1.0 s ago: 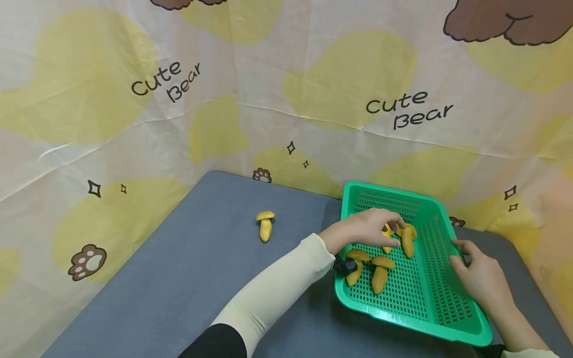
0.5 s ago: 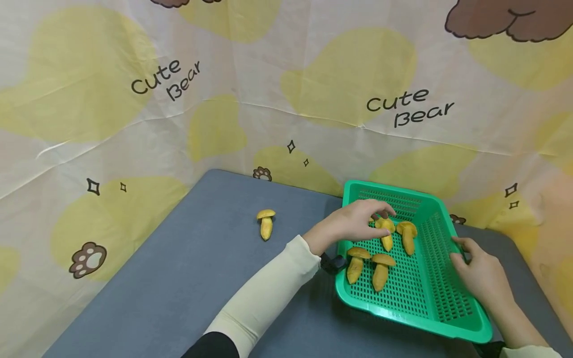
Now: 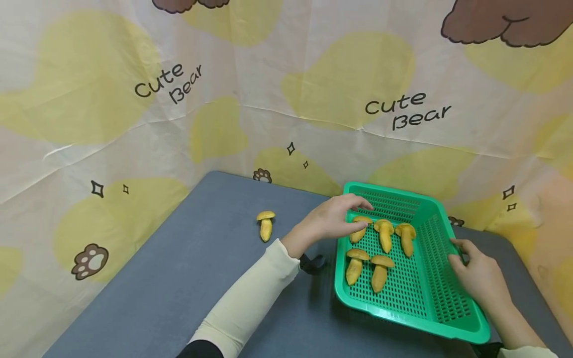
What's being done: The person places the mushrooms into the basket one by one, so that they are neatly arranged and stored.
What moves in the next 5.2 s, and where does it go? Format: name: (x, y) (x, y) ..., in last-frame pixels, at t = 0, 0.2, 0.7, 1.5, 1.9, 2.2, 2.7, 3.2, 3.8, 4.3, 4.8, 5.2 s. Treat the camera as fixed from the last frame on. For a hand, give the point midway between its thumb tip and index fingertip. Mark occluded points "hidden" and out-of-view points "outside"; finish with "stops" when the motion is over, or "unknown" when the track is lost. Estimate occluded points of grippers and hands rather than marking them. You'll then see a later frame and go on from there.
yellow toy mushroom: (266, 226) (266, 226) (266, 226) (266, 226) (266, 226) (266, 226) (268, 225) (268, 226) (269, 226) (274, 226) (286, 225) (298, 222)
left hand: (367, 219) (357, 217) (334, 208) (294, 204) (281, 209) (276, 210) (272, 212) (271, 214) (271, 214) (275, 214) (287, 213) (301, 210)

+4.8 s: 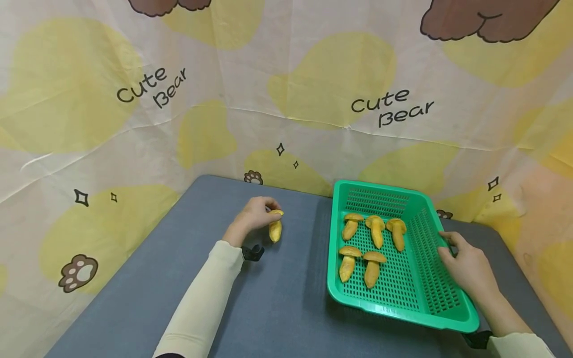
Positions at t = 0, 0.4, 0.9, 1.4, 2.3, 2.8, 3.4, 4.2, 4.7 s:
yellow toy mushroom: (276, 226) (288, 222) (305, 215) (324, 210) (371, 218) (391, 236) (403, 250) (407, 267) (402, 274)
left hand: (278, 214) (292, 210) (308, 203) (327, 195) (376, 204) (397, 223) (414, 240) (416, 257) (413, 266)

